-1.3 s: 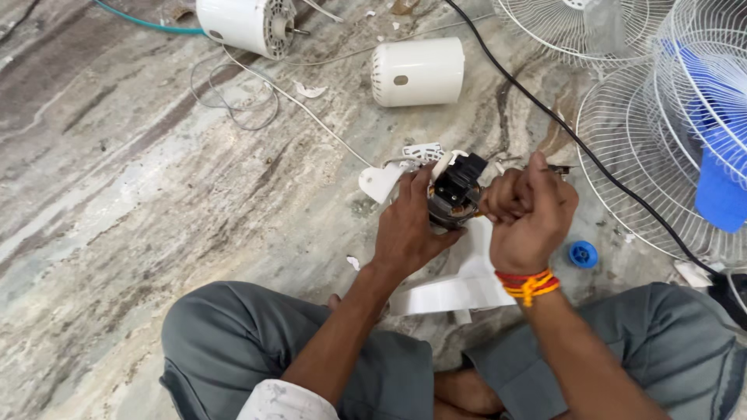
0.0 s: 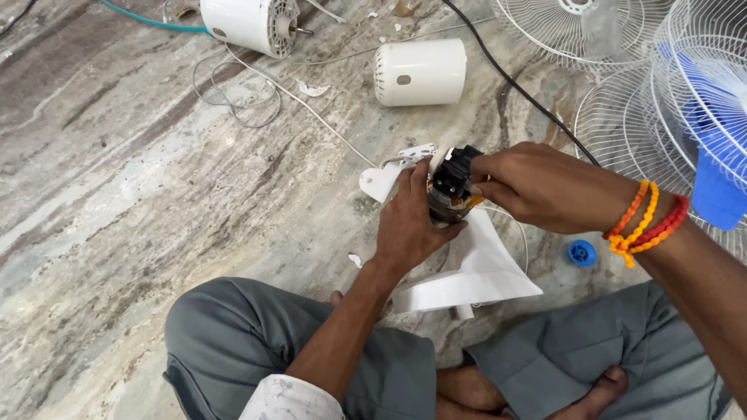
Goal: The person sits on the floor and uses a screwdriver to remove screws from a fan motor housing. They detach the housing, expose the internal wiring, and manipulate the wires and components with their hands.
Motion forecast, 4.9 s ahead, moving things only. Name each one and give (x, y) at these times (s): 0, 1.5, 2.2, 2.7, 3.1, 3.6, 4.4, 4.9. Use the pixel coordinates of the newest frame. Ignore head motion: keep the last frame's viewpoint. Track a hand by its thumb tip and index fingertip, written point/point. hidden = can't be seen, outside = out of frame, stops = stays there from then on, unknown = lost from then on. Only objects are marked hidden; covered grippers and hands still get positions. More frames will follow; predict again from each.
yellow-handled screwdriver: (476, 201) (480, 202) (487, 206) (483, 213) (485, 207) (479, 216) (478, 211) (476, 208)
left hand: (462, 227)/(424, 158) (461, 226)/(420, 155) (465, 230)/(429, 158) (463, 232)/(431, 158) (463, 230)/(427, 158) (463, 236)/(443, 161) (465, 229)/(434, 157) (463, 228)/(430, 156)
right hand: (468, 196)/(484, 191) (475, 201)/(508, 201) (482, 207)/(511, 213) (487, 223)/(496, 213) (488, 212)/(514, 202) (492, 217)/(491, 205) (486, 205)/(502, 198) (480, 211)/(507, 201)

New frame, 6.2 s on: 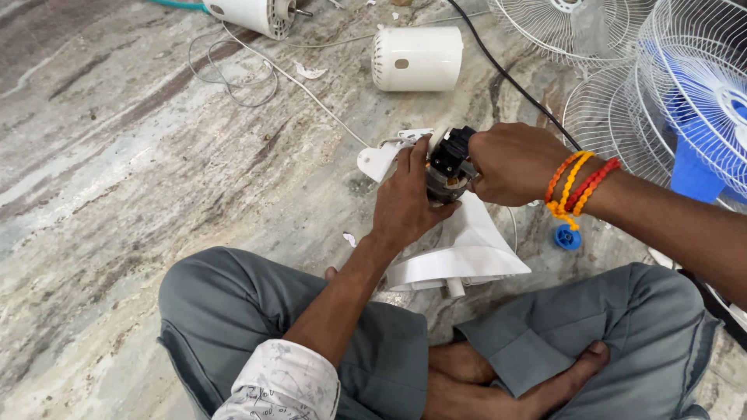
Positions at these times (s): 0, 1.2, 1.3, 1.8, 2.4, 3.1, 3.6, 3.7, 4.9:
right hand: (483, 184)/(503, 179) (482, 189)/(486, 181) (477, 192)/(480, 179) (477, 200)/(471, 194) (477, 180)/(501, 179) (478, 183)/(498, 182) (475, 188)/(487, 171) (479, 187)/(487, 178) (481, 183)/(499, 183)

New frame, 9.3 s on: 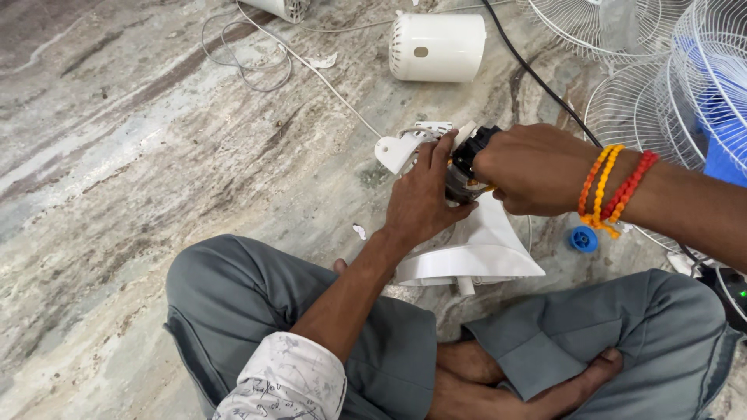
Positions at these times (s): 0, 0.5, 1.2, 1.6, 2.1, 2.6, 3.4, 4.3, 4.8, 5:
right hand: (508, 194)/(511, 186) (502, 188)/(528, 182) (521, 189)/(521, 186) (503, 182)/(524, 183) (512, 185)/(509, 180) (504, 181)/(530, 178) (512, 186)/(508, 183) (497, 188)/(508, 185) (497, 188)/(529, 196) (503, 191)/(522, 188)

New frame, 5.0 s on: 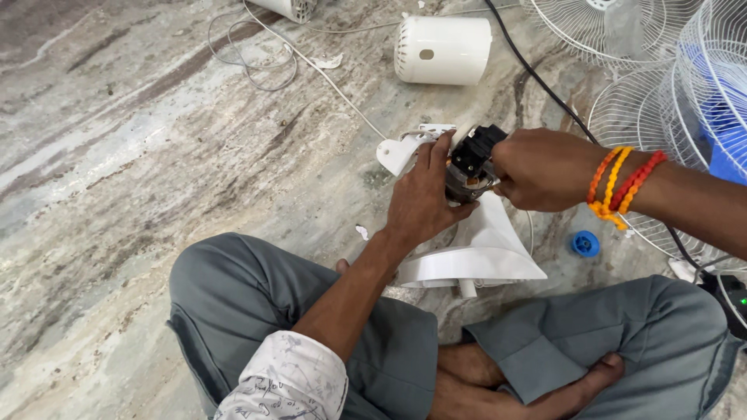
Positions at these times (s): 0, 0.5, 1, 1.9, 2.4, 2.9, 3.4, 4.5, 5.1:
right hand: (502, 193)/(521, 191) (496, 198)/(515, 188) (506, 192)/(506, 183) (502, 192)/(522, 182) (499, 202)/(513, 188) (508, 191)/(523, 194) (524, 195)/(522, 195) (533, 201)/(526, 201) (496, 191)/(536, 199)

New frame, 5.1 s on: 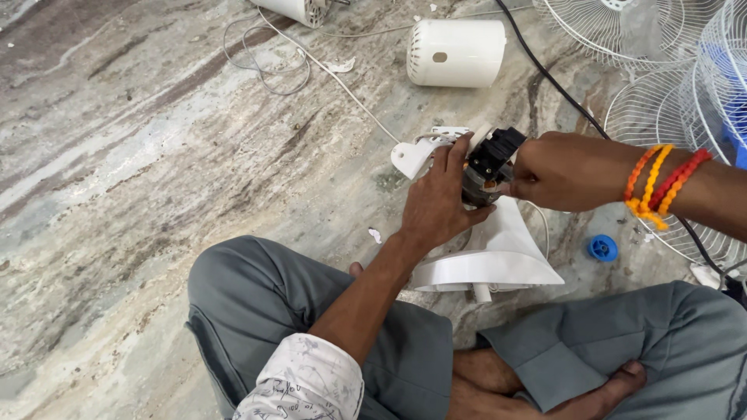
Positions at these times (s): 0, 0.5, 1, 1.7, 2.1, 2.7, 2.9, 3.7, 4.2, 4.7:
right hand: (511, 192)/(552, 200) (521, 197)/(534, 194) (515, 207)/(537, 193) (522, 189)/(535, 198) (534, 195)/(538, 195) (530, 198)/(547, 199) (532, 196)/(545, 200) (531, 198)/(546, 200) (523, 193)/(541, 194) (494, 191)/(521, 201)

